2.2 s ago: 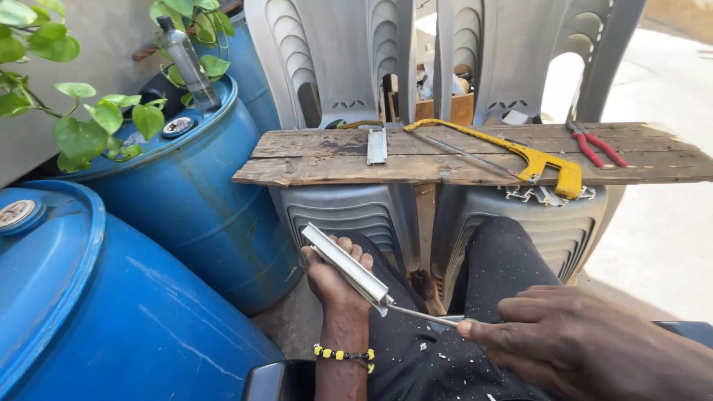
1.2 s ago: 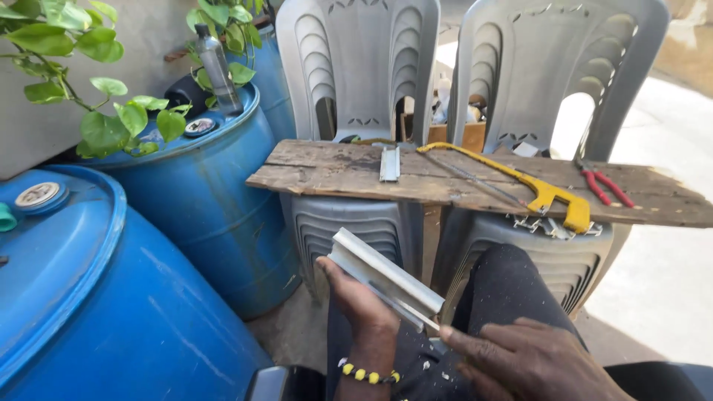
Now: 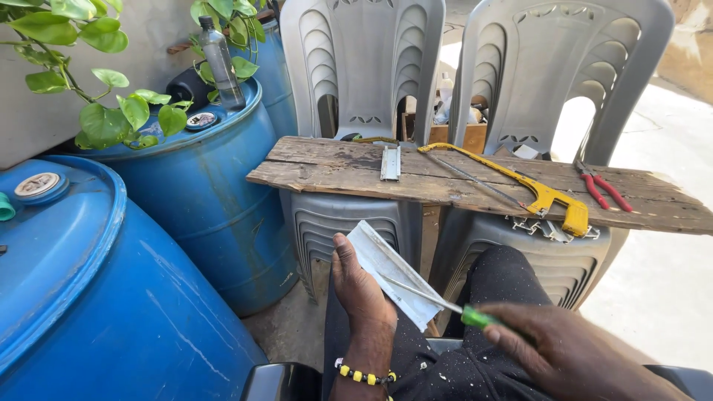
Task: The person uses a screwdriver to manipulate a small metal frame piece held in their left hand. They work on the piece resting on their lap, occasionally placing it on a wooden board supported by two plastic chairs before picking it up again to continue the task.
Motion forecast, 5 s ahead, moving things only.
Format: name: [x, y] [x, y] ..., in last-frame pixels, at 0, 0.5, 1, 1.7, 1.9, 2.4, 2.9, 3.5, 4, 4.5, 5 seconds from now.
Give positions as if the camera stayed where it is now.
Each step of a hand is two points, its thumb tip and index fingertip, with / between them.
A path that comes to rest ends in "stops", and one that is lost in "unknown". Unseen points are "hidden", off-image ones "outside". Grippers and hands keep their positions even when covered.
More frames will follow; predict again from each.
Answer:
green-handled screwdriver: [461, 311] [489, 275] [482, 296] [456, 301] [464, 293] [457, 296] [424, 203] [407, 202] [423, 229] stops
short aluminium frame piece: [392, 274] [372, 277] [376, 290] [403, 292] [407, 289] [420, 286] [405, 204] [310, 126] [292, 136] [285, 135] [284, 137]
left hand: [337, 241]/[348, 232] [324, 244]/[355, 239] [344, 247]/[363, 232] [364, 245]/[389, 241] [342, 252]/[400, 234] [377, 246]/[390, 238] [403, 223]/[395, 218] [298, 135]/[304, 137] [290, 148]/[284, 138] [292, 150]/[278, 137] [398, 168]/[390, 155]
right hand: [485, 333]/[468, 311] [522, 306]/[498, 315] [496, 321]/[486, 309] [460, 331]/[460, 340] [463, 323]/[468, 332] [471, 306]/[461, 325] [419, 221]/[421, 231] [404, 212]/[407, 223] [419, 239]/[421, 245] unknown

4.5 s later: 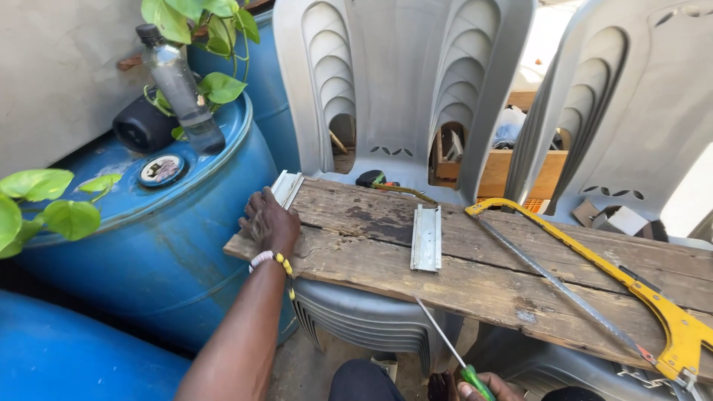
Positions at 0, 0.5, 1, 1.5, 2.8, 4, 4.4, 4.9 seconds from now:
green-handled screwdriver: [472, 355] [474, 359] [464, 361] [535, 351] outside outside outside outside
short aluminium frame piece: [426, 238] [432, 233] [301, 197] [304, 208] stops
yellow hacksaw: [610, 278] [610, 278] [610, 278] [610, 278] [614, 284] [663, 259] [690, 270] [690, 270]
long aluminium frame piece: hidden hidden hidden hidden [708, 399] [708, 399] outside outside
left hand: [292, 211]/[274, 194] [439, 261]/[427, 237] [308, 212]/[297, 205] [368, 220]/[362, 214] [624, 370]/[628, 395] [568, 357]/[564, 364] [632, 391]/[624, 397] outside

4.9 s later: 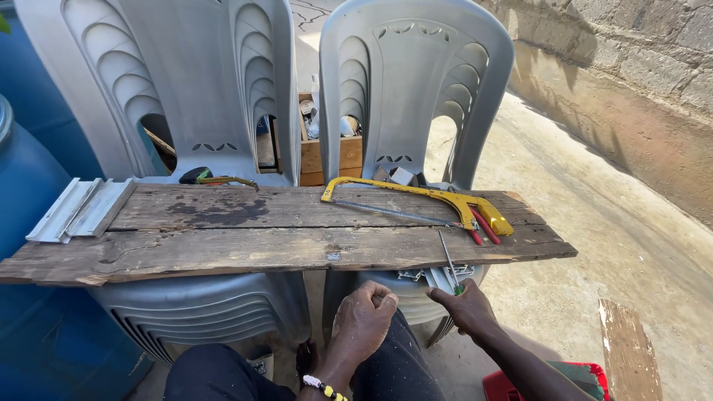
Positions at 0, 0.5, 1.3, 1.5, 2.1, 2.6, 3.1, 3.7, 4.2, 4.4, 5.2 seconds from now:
green-handled screwdriver: [456, 282] [455, 285] [462, 305] [461, 301] [461, 297] [462, 297] [462, 296] [466, 318] [482, 361] [524, 386] outside
long aluminium frame piece: [441, 280] [440, 279] [442, 290] [442, 287] [442, 286] [441, 286] [444, 286] [448, 299] [456, 322] [477, 334] outside
left hand: [393, 297]/[392, 300] [381, 266]/[377, 261] [408, 281]/[413, 303] [406, 270]/[407, 287] [396, 274]/[400, 300] [416, 294]/[402, 317] [425, 307]/[421, 279] [427, 296]/[423, 281] [421, 287]/[421, 279] [425, 293]/[421, 275] [311, 349]/[370, 324]
right hand: [426, 289]/[455, 288] [431, 289]/[458, 283] [435, 306]/[455, 321] [434, 307]/[455, 306] [433, 303]/[450, 316] [435, 300]/[454, 317] [436, 301]/[457, 310] [443, 324]/[465, 338] [457, 384]/[493, 390] [502, 395]/[521, 394] outside

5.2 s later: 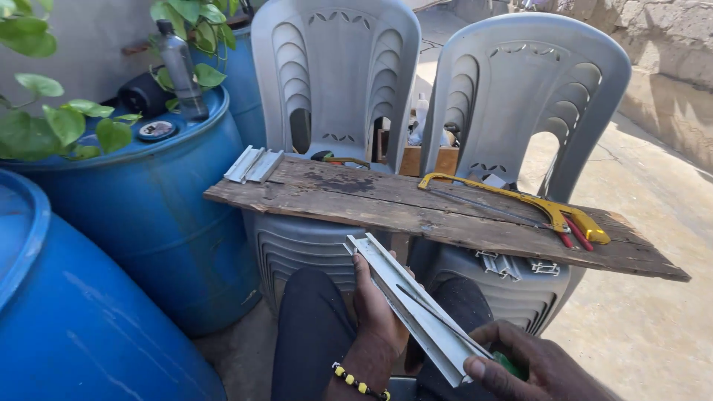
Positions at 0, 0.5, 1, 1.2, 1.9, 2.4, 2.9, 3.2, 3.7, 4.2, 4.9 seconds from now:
green-handled screwdriver: [481, 350] [476, 338] [404, 349] [390, 340] [385, 346] [371, 294] [375, 336] [376, 335] [386, 352] [366, 317] [404, 370]
long aluminium frame piece: [414, 307] [384, 313] [352, 325] [355, 330] [360, 331] [383, 336] [352, 325] [354, 325] [355, 324] [360, 326] [356, 332]
left hand: [352, 257]/[394, 250] [307, 277]/[344, 265] [280, 285]/[321, 278] [287, 282]/[331, 277] [309, 285]/[353, 284] [335, 296]/[372, 266] [301, 290]/[343, 283] [313, 285]/[353, 280] [310, 287]/[351, 281] [314, 293]/[355, 279] [295, 291]/[338, 272]
right hand: [470, 359]/[467, 349] [511, 356]/[504, 341] [425, 379]/[414, 339] [407, 364]/[395, 331] [396, 361]/[383, 339] [376, 318]/[373, 289] [386, 357]/[376, 335] [389, 357]/[381, 329] [393, 362]/[383, 338] [384, 342]/[378, 309] outside/[407, 347]

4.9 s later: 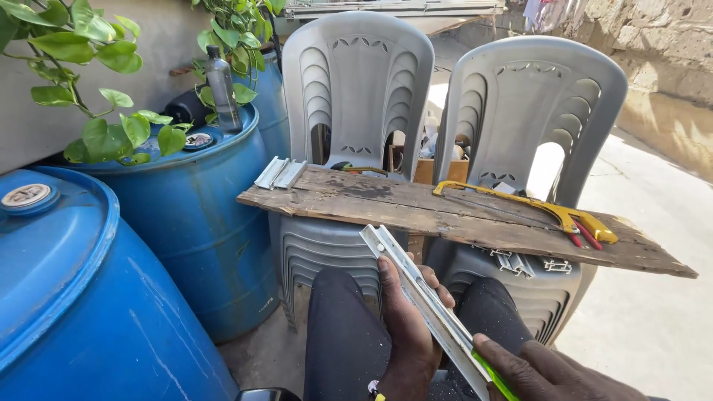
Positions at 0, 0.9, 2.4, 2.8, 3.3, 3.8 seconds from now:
green-handled screwdriver: [474, 353] [446, 323] [461, 288] [482, 307] [535, 361] outside
long aluminium frame piece: [429, 310] [425, 298] [411, 303] [411, 317] [402, 297] [364, 304]
left hand: [377, 264]/[414, 255] [395, 276]/[429, 272] [359, 260]/[416, 251] [357, 261]/[409, 269] [348, 257]/[385, 251] [345, 266]/[355, 271]
right hand: [500, 399]/[478, 331] [449, 341]/[444, 287] [491, 317]/[472, 279] [514, 323]/[493, 300] [583, 393]/[538, 359] outside

